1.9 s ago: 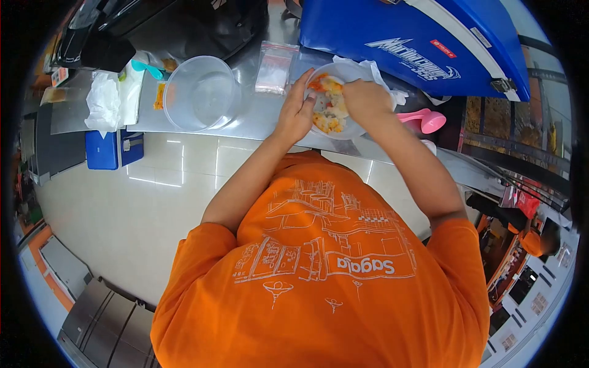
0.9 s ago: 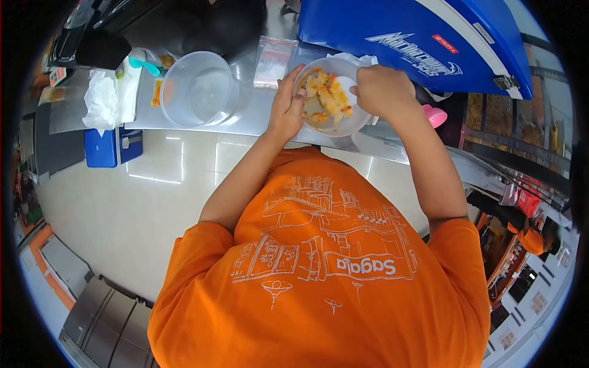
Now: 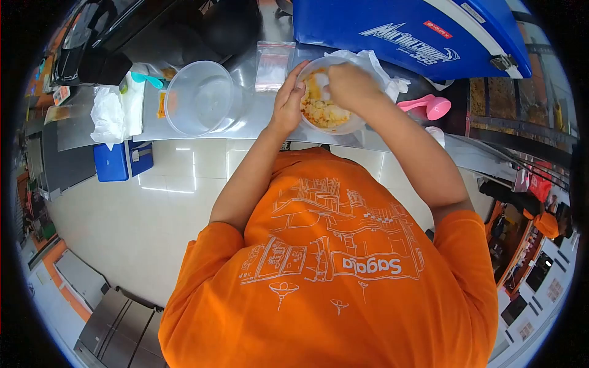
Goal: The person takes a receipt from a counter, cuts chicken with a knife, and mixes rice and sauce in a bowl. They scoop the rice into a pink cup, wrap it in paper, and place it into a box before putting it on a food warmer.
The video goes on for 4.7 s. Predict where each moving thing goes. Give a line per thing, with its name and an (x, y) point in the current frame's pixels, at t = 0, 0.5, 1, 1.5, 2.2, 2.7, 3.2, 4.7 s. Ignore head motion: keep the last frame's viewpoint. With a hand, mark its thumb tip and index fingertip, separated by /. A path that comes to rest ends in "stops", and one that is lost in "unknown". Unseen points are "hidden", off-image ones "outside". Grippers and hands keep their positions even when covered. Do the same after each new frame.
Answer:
white plastic rice paddle: (323, 85) (329, 95) (342, 79) (340, 87) (326, 110) (329, 115) (337, 113) (339, 104)
right hand: (338, 87)/(336, 82) (345, 99)/(344, 94) (354, 90)/(355, 83) (359, 98)/(355, 91) (337, 109)/(340, 103) (351, 113)/(347, 111) (343, 105)/(345, 104) (357, 101)/(351, 92)

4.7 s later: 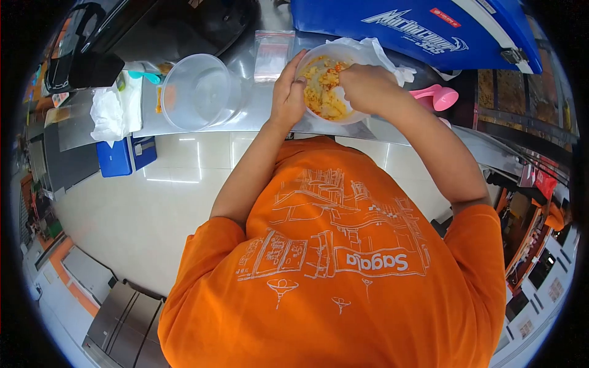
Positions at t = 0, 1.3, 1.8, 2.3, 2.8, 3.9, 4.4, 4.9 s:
clear plastic mixing bowl of rice: (334, 85) (337, 87) (337, 87) (337, 89) (340, 90) (340, 92) stops
white plastic rice paddle: (341, 95) (325, 79) (323, 85) (336, 101) (346, 73) (338, 68) (340, 104) (342, 75)
left hand: (301, 81)/(305, 54) (304, 85)/(307, 57) (304, 82)/(308, 57) (305, 86)/(309, 59) (306, 85)/(310, 60) stops
right hand: (359, 91)/(353, 82) (336, 90)/(343, 85) (353, 90)/(351, 88) (353, 99)/(353, 95) (362, 80)/(360, 72) (356, 82)/(355, 80) (357, 100)/(355, 98) (359, 88)/(357, 83)

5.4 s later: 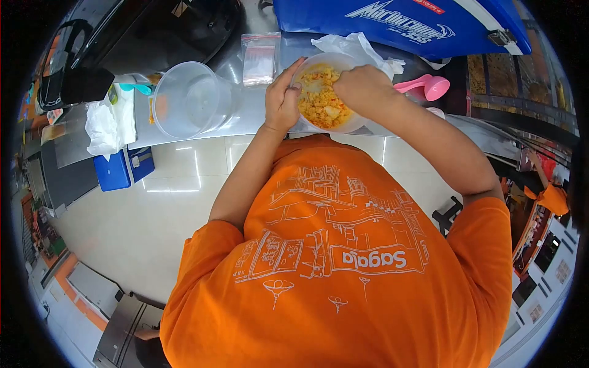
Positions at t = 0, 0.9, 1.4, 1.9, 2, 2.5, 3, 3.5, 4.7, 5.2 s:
clear plastic mixing bowl of rice: (329, 93) (329, 87) (335, 91) (344, 95) (344, 96) stops
white plastic rice paddle: (335, 96) (345, 109) (342, 107) (339, 105) (339, 105) (330, 106) (350, 114) (350, 81) (353, 85) (353, 85)
pink cup with handle: (433, 86) (433, 86) (433, 86) (433, 86) (433, 86) (433, 86) (433, 86) (433, 86) (436, 83) (293, 93)
left hand: (296, 87)/(303, 60) (295, 89)/(298, 61) (304, 89)/(310, 61) (311, 91)/(322, 62) (312, 89)/(323, 60) (314, 82)/(327, 59) (313, 82)/(328, 60) (313, 85)/(330, 61) (312, 63)/(306, 26) (338, 114)/(340, 101)
right hand: (350, 94)/(353, 92) (355, 103)/(350, 97) (361, 105)/(357, 101) (362, 105)/(357, 102) (354, 100)/(349, 95) (355, 103)/(350, 99) (371, 108)/(367, 102) (358, 95)/(358, 93) (410, 94)/(412, 105) (335, 148)/(343, 122)

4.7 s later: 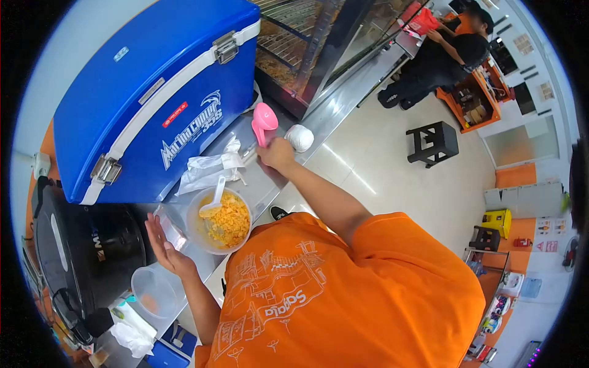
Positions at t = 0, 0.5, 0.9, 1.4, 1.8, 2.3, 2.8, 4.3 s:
white plastic rice paddle: (214, 201) (214, 201) (209, 211) (230, 219) (217, 219) (235, 197) (205, 186) (227, 222)
pink cup with handle: (264, 120) (175, 262) (161, 238) (180, 229) (179, 228) (157, 254) (188, 226) (178, 222)
left hand: (166, 240)/(148, 219) (202, 250)/(201, 237) (182, 242)/(177, 241) (192, 231)/(188, 228) (191, 230)/(189, 229) (180, 264)/(178, 257) (199, 251)/(203, 241) (194, 242)/(195, 232)
right hand: (257, 151)/(270, 152) (222, 265)/(210, 249) (215, 201)/(213, 198) (233, 215)/(233, 212) (218, 220)/(221, 218) (237, 193)/(242, 192) (211, 188)/(213, 184) (227, 218)/(230, 215)

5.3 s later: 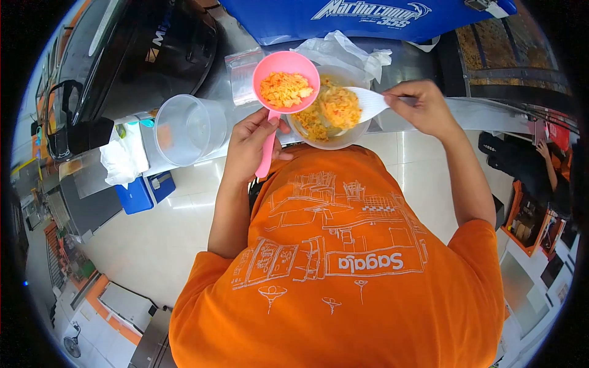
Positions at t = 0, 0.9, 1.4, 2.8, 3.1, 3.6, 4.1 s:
white plastic rice paddle: (368, 103) (345, 88) (364, 78) hidden (325, 119) (329, 112) (382, 103)
pink cup with handle: (286, 84) (311, 94) (301, 92) (293, 85) stops
left hand: (274, 118)/(284, 113) (302, 125)/(312, 125) (289, 125)/(300, 125) (281, 119)/(292, 118) (280, 117)/(291, 119) (276, 121)/(288, 122) (272, 119)/(283, 114)
right hand: (389, 100)/(385, 95) (374, 97)/(374, 97) (400, 85)/(401, 85) (346, 116)/(344, 114) (332, 114)/(333, 115) (348, 109)/(344, 104) (410, 103)/(403, 99)

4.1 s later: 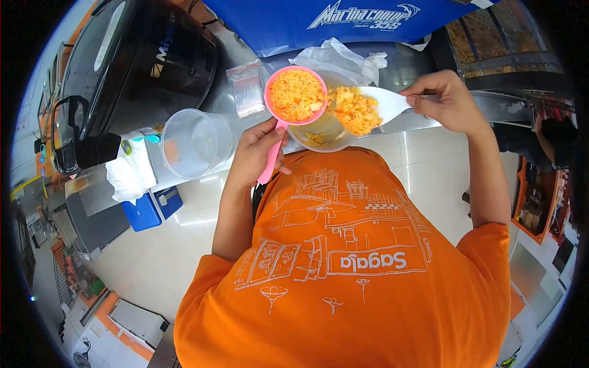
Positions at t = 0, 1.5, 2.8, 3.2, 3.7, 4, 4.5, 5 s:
white plastic rice paddle: (385, 104) (343, 108) (327, 84) (325, 88) (330, 121) (319, 118) (343, 111) (366, 73)
pink cup with handle: (295, 97) (316, 107) (288, 86) (288, 86) (297, 88) (297, 88) (287, 89) (306, 94)
left hand: (280, 128)/(290, 122) (305, 136)/(312, 142) (280, 120)/(291, 119) (280, 120)/(290, 120) (287, 120)/(297, 122) (288, 119)/(298, 123) (278, 123)/(289, 125) (289, 125)/(299, 127)
right hand: (411, 102)/(404, 99) (365, 112)/(365, 113) (347, 94)/(345, 91) (348, 100)/(346, 99) (346, 116)/(345, 115) (332, 110)/(332, 110) (365, 104)/(360, 105) (400, 88)/(395, 78)

